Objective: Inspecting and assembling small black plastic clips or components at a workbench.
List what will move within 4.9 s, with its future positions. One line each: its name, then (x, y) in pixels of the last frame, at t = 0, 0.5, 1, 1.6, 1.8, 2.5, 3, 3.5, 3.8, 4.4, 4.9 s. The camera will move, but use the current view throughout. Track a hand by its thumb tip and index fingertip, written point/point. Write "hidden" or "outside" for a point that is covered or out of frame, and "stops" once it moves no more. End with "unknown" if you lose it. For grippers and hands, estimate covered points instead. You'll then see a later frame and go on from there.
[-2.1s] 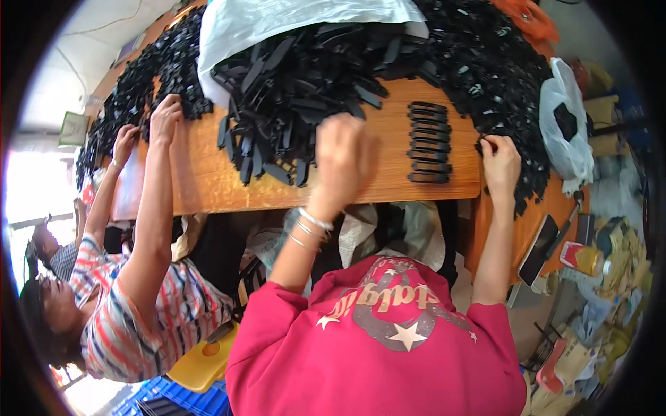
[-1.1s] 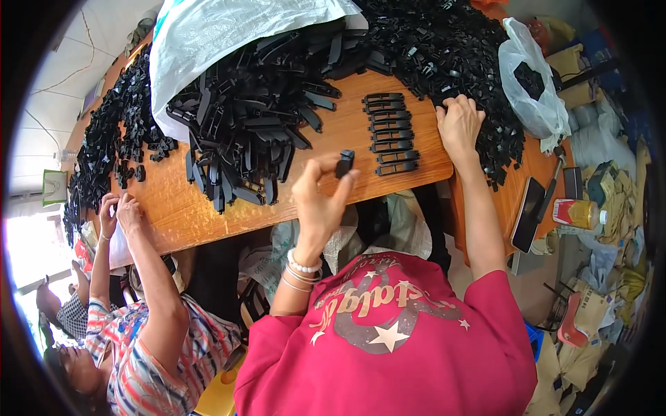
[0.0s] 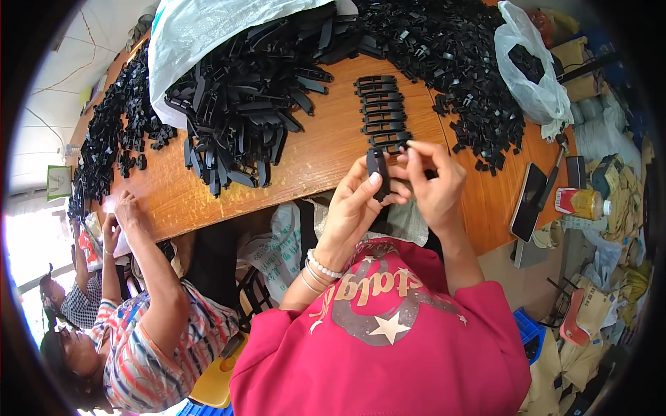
small hammer: (555, 171) (555, 171) (555, 171) (555, 171) (556, 170) (434, 178) (435, 169) (427, 156) (422, 144) (423, 125) (430, 107)
long black plastic clip housing: (378, 174) (379, 189) (376, 190) (394, 163) (399, 158) (394, 154) stops
small black plastic insert: (405, 149) (392, 166) (390, 167) hidden hidden hidden hidden hidden hidden hidden hidden
left hand: (374, 173)/(387, 154) (380, 185)/(393, 165) (378, 187)/(396, 175) (379, 171)/(381, 155) (385, 166)/(386, 154) (381, 170)/(393, 153) (383, 169)/(391, 152) (388, 165)/(395, 142) (388, 163)/(395, 141) (400, 159)/(388, 119) (410, 146)/(381, 93)
right hand: (409, 152)/(412, 144) (398, 176)/(400, 163) (398, 193)/(390, 174) (531, 178)/(537, 171) (547, 173)/(558, 174) (441, 221)/(448, 192) (441, 215)/(448, 183) (443, 199)/(446, 168) (442, 185)/(443, 154) (442, 171)/(442, 139) (444, 151)/(445, 125)

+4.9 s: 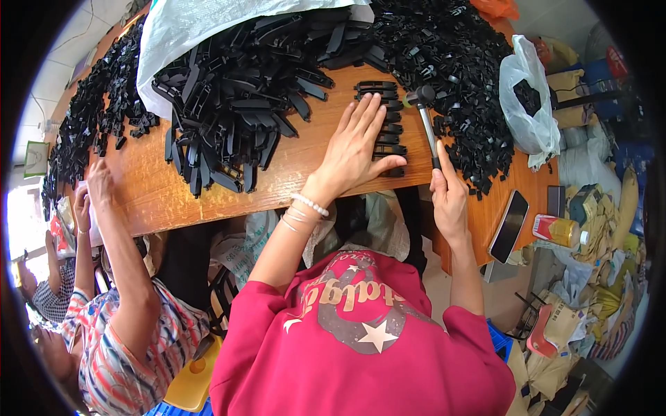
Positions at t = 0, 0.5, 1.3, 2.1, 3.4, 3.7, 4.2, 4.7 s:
small hammer: (430, 129) (418, 120) (531, 178) (532, 213) stops
row of black plastic clips: (386, 127) (386, 127) (386, 127) (383, 133) (372, 128) (359, 136) (373, 132) (367, 127)
right hand: (435, 172)/(439, 146) (430, 154)/(433, 127) (509, 200)/(528, 184) (504, 194)/(509, 184) (391, 126)/(413, 110) (373, 119)/(387, 96) (380, 124)/(373, 99) (396, 99)/(396, 88)

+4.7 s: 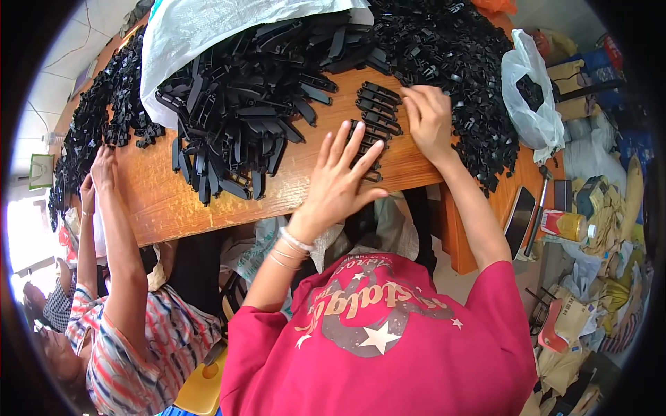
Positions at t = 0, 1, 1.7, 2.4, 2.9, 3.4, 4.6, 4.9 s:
small black plastic insert: hidden (417, 145) (383, 167) (388, 170) stops
small black plastic insert: hidden hidden hidden hidden (427, 135) (401, 145) hidden hidden
left hand: (388, 187)/(380, 136) (363, 181)/(360, 162) (366, 182)/(366, 172) (367, 184)/(364, 170) (375, 187)/(365, 163) (376, 185)/(368, 158) (378, 187)/(369, 156) (386, 187)/(370, 149)
right hand: (401, 99)/(399, 88) (422, 158)/(420, 150) (394, 176)/(391, 169) (415, 163)/(411, 157) (432, 139)/(436, 133) (407, 154)/(409, 147) (440, 120)/(446, 119) (447, 119)/(447, 118)

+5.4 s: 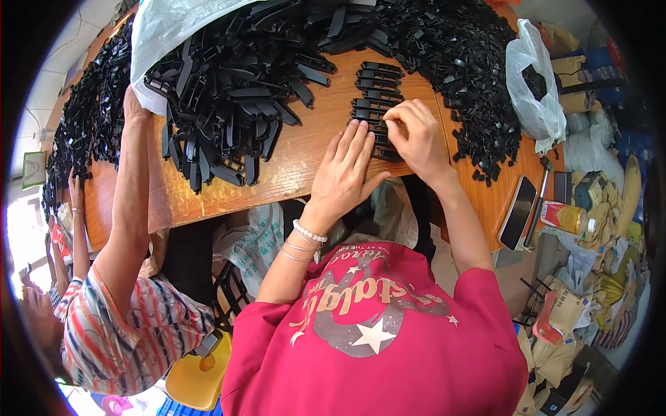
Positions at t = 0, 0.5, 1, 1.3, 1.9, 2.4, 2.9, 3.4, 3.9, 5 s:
small black plastic insert: hidden hidden hidden (442, 89) (417, 105) (385, 115) (385, 109) hidden hidden hidden
small black plastic insert: hidden hidden hidden hidden hidden hidden hidden (447, 83) (434, 94) (386, 109)
right hand: (392, 121)/(393, 119) (387, 127)/(387, 124) (403, 127)/(398, 121) (447, 96)/(446, 88) (423, 110)/(421, 101) (390, 116)/(393, 115) (393, 118)/(389, 112) (448, 90)/(448, 82) (435, 102)/(438, 92) (392, 112)/(393, 108)

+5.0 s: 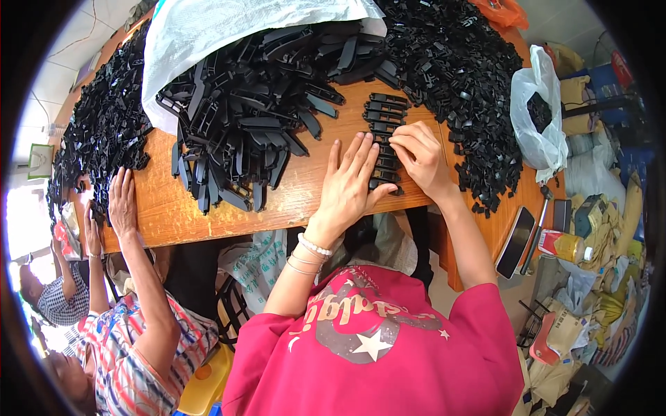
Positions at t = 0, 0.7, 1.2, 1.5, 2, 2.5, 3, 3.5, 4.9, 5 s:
small black plastic insert: hidden hidden (428, 124) (428, 126) (410, 125) (396, 127) (396, 126) (395, 128) (400, 162) (398, 165)
left hand: (391, 187)/(375, 144) (390, 185)/(372, 145) (389, 185)/(375, 143) (389, 184)/(374, 143) (392, 189)/(379, 145) (402, 178)/(386, 138) (403, 176)/(387, 138) (403, 177)/(387, 139) (398, 170)/(399, 152) (397, 173)/(397, 158)
right hand: (396, 144)/(397, 140) (441, 117)/(442, 117) (435, 127)/(439, 124) (442, 129)/(437, 124) (417, 129)/(416, 122) (404, 130)/(402, 125) (404, 133)/(401, 125) (403, 134)/(400, 128) (402, 173)/(402, 160) (402, 176)/(401, 164)

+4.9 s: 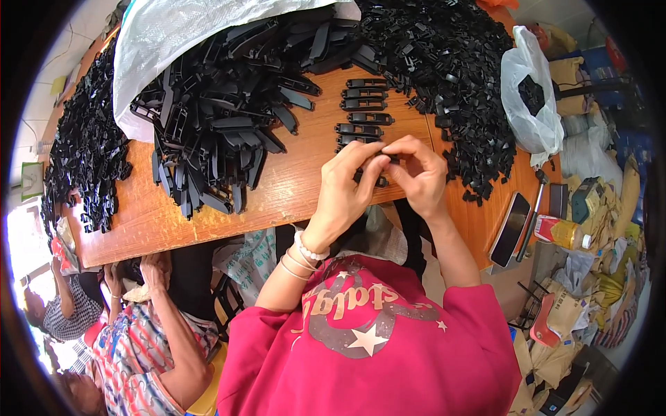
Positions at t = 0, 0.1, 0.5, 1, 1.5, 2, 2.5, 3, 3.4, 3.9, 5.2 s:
small black plastic insert: hidden hidden hidden hidden (415, 103) (407, 103) (403, 101) (379, 97) (378, 97) hidden hidden
left hand: (382, 163)/(381, 144) (380, 166)/(380, 150) (379, 142)/(363, 113) (385, 145)/(363, 113) (384, 132)/(362, 102) (382, 130)/(362, 104) (377, 126)/(363, 105) (378, 127)/(363, 107) (378, 126)/(363, 108) (375, 123)/(363, 106) (384, 119)/(366, 93)
right hand: (386, 165)/(386, 152) (386, 169)/(384, 156) (384, 108)/(384, 103) (381, 110)/(379, 105) (425, 105)/(422, 98) (416, 108)/(413, 99) (404, 110)/(408, 98) (382, 97)/(385, 93) (384, 101)/(382, 96) (422, 92)/(416, 87) (383, 89)/(381, 80)

